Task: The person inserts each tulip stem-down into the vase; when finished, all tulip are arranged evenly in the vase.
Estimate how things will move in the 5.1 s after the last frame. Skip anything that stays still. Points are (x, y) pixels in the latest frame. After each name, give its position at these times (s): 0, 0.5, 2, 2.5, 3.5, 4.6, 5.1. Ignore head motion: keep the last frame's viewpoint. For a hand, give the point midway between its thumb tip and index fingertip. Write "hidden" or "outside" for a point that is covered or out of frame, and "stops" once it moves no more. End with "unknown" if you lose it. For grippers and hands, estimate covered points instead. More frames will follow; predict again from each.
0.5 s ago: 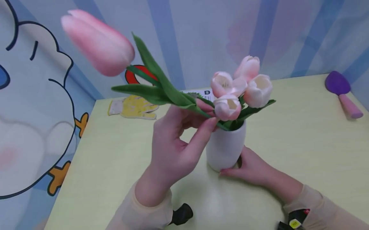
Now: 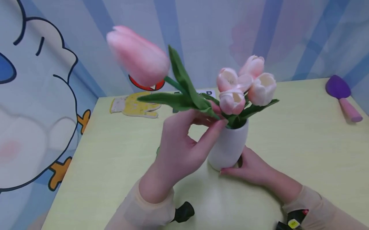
pink tulip with green stem: (174, 84) (181, 91) (209, 96) (224, 107) (224, 110) stops
left hand: (219, 119) (222, 119) (218, 114) (223, 119) (206, 117) (174, 146) (154, 147)

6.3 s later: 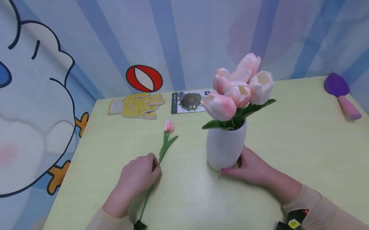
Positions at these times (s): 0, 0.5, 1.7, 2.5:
pink tulip with green stem: (159, 162) (165, 162) (140, 137) (145, 108)
left hand: (159, 164) (163, 162) (156, 142) (170, 128)

